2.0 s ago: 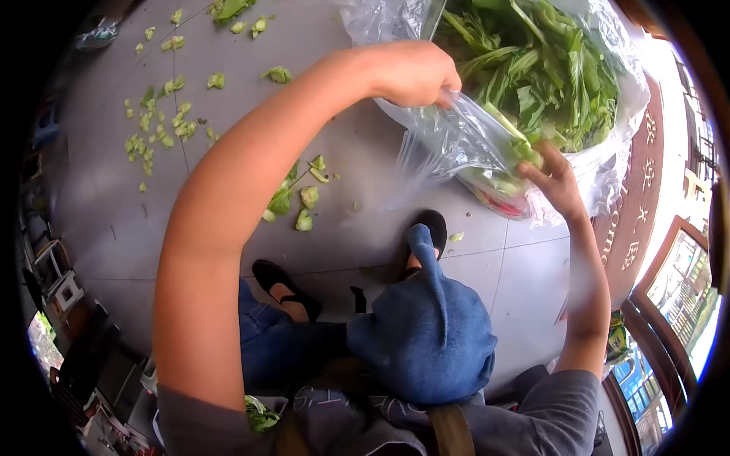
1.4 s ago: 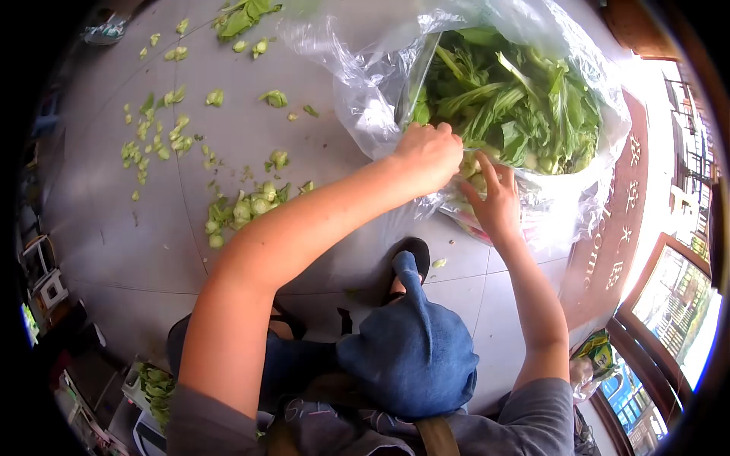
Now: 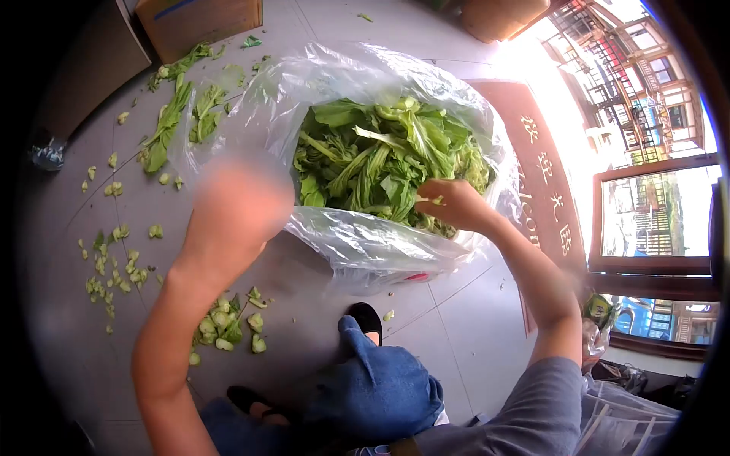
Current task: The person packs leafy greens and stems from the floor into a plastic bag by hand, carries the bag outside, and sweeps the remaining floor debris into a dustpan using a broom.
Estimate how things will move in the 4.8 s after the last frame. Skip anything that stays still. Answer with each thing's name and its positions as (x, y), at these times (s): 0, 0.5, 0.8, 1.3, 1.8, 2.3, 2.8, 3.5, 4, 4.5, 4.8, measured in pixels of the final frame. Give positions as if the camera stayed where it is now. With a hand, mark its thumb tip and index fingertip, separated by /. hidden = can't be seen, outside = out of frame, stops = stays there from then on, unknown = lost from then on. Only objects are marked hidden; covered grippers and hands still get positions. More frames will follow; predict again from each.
clear plastic bag of greens: (371, 169) (376, 166) (351, 155) (266, 221) (245, 239) stops
bunch of stem ends and stalks: (222, 323) (222, 323) (222, 323) (222, 323) (222, 323) (212, 322) (192, 309) (387, 145) hidden hidden hidden
small bunch of stem ends and leaf: hidden hidden hidden hidden hidden hidden (175, 375) (175, 375) (214, 361) (162, 355) (235, 191)
left hand: (270, 209)/(270, 201) (251, 221)/(252, 209) (249, 209)/(247, 197) (184, 215)/(187, 220) (146, 307)/(143, 302) (194, 322)/(203, 322) (207, 343)/(182, 322) (233, 337)/(216, 301) (230, 367)/(226, 346) (214, 334)/(219, 323) (321, 207)/(297, 179)
right hand: (419, 205)/(423, 195) (483, 35)/(489, 25) (390, 137)/(405, 108) (447, 182)/(459, 159) (238, 314)/(247, 289) (199, 326)/(210, 307) (204, 300)/(190, 298) (392, 136)/(404, 137) (251, 356)/(238, 342) (231, 333)/(222, 320) (379, 182)/(392, 148)

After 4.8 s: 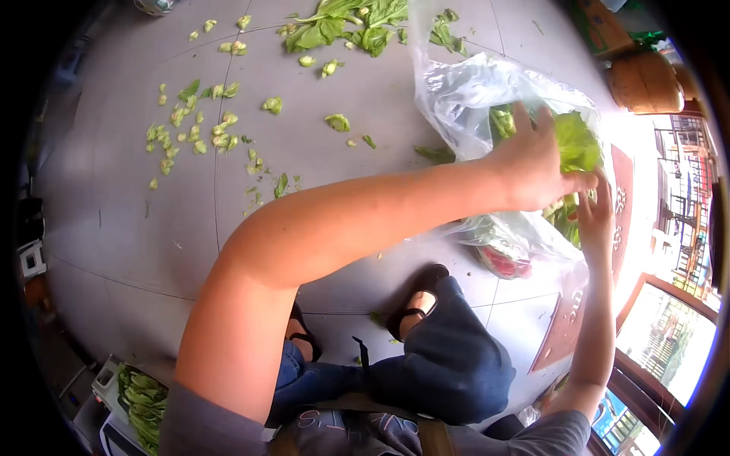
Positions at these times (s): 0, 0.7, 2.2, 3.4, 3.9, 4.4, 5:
clear plastic bag of greens: (519, 160) (544, 168) stops
bunch of large green leaves: (348, 23) (348, 23) (348, 23) (328, 16) (322, 77) (344, 111) (592, 115)
left hand: (580, 192)/(547, 153) (442, 207)/(446, 202) (316, 72)/(309, 52) (315, 71)/(292, 49) (315, 78)/(311, 56) (331, 109)/(336, 64) (365, 101)/(370, 70)
right hand: (576, 190)/(586, 171) (600, 207)/(590, 206) (460, 84)/(479, 99) (317, 10)/outside (321, 54)/(311, 64) (331, 84)/(321, 83) (604, 106)/(579, 74)

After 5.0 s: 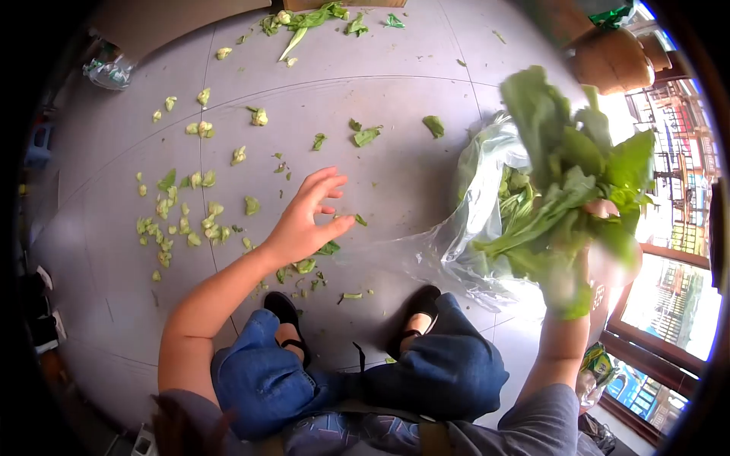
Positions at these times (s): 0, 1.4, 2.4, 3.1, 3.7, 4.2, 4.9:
handful of stem ends and scraps: hidden (287, 235) (255, 247) (247, 229) (522, 203) hidden hidden
left hand: (349, 223)/(346, 180) (244, 251)/(240, 244) (216, 237)/(203, 231) (264, 238)/(233, 204) (208, 228)/(202, 220) (144, 232)/(137, 248) (163, 175)/(152, 175)
right hand: (583, 201)/(559, 160) (289, 243)/(285, 230) (253, 230)/(246, 233) (252, 206)/(231, 216) (558, 185)/(516, 161) (508, 170)/(511, 145) (321, 203)/(314, 195)

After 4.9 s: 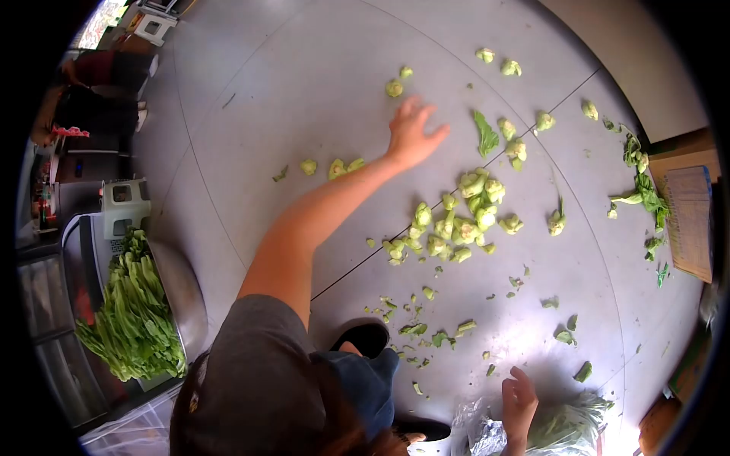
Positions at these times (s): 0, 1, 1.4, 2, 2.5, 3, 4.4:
large bunch of pale stem ends: (462, 214) (462, 214) (448, 221) (481, 287) (502, 397) outside hidden
left hand: (448, 133)/(433, 108) (372, 164)/(348, 155) (438, 187)/(421, 172) (490, 303)/(494, 276) (483, 431)/(518, 429) (510, 408)/(525, 387) (421, 285)/(431, 244)
right hand: (509, 385)/(514, 371) (500, 201)/(533, 186) (472, 196)/(490, 193) (509, 289)/(483, 272) (525, 393)/(532, 383) outside (423, 291)/(444, 260)

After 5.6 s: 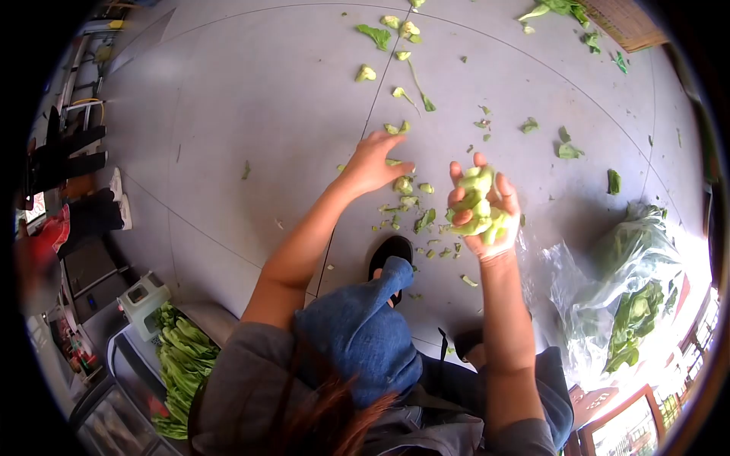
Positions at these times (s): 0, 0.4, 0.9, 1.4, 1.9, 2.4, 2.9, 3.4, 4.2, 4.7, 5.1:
small bunch of pale stem ends: (479, 205) (661, 290) hidden hidden hidden hidden hidden hidden hidden hidden hidden
handful of scraps with thin stalk: hidden (409, 180) (385, 140) (396, 132) (363, 72) (415, 82) (495, 161) (598, 236) hidden hidden hidden
bunch of leaves with long stalk: (557, 8) (557, 8) (557, 8) (557, 8) (557, 8) (557, 8) (557, 8) (557, 8) (557, 8) (557, 8) outside
left hand: (408, 163)/(401, 142) (404, 188)/(405, 174) (391, 133)/(391, 132) (399, 132)/(389, 123) (370, 61)/(353, 70) (418, 87)/(414, 73) (496, 169)/(500, 150) (554, 188)/(558, 138) (465, 51)/(447, 38) (479, 42)/(451, 25) (478, 39)/(452, 21)
right hand: (507, 176)/(483, 157) (680, 273)/(672, 247) (565, 243)/(568, 228) (497, 217)/(498, 208) (576, 140)/(586, 152) (517, 146)/(519, 143) (511, 146)/(484, 138) (613, 214)/(596, 223) (615, 194)/(619, 177) (605, 50)/(608, 58) outside

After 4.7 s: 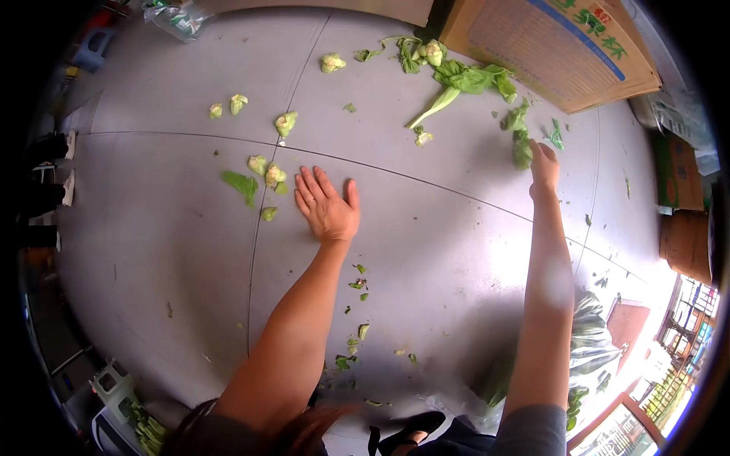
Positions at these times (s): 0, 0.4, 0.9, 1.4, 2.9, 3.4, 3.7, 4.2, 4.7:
bunch of leaves with long stalk: (468, 80) (458, 78) (410, 142) (410, 142) (382, 233) (383, 232) (382, 231) (382, 227) (379, 251)
pale green stem end: (216, 111) (216, 111) (216, 111) (216, 111) (206, 123) hidden hidden hidden hidden
pale green stem end: (285, 123) (285, 123) (285, 123) (285, 123) (285, 123) (285, 123) (298, 124) (332, 200) hidden
left hand: (351, 184)/(316, 168) (348, 182)/(315, 165) (347, 179)/(313, 161) (349, 182)/(312, 165) (225, 123)/(215, 119) (253, 115)/(248, 109) (321, 161)/(309, 136) (273, 158)/(252, 147) (366, 242)/(371, 227)
right hand: (532, 141)/(536, 145) (454, 73)/(481, 64) (403, 49)/(422, 38) (371, 136)/(376, 122) (381, 237)/(390, 223) (383, 234)/(391, 222) (383, 236)/(392, 223) (381, 239)/(392, 226) (380, 235)/(387, 219)

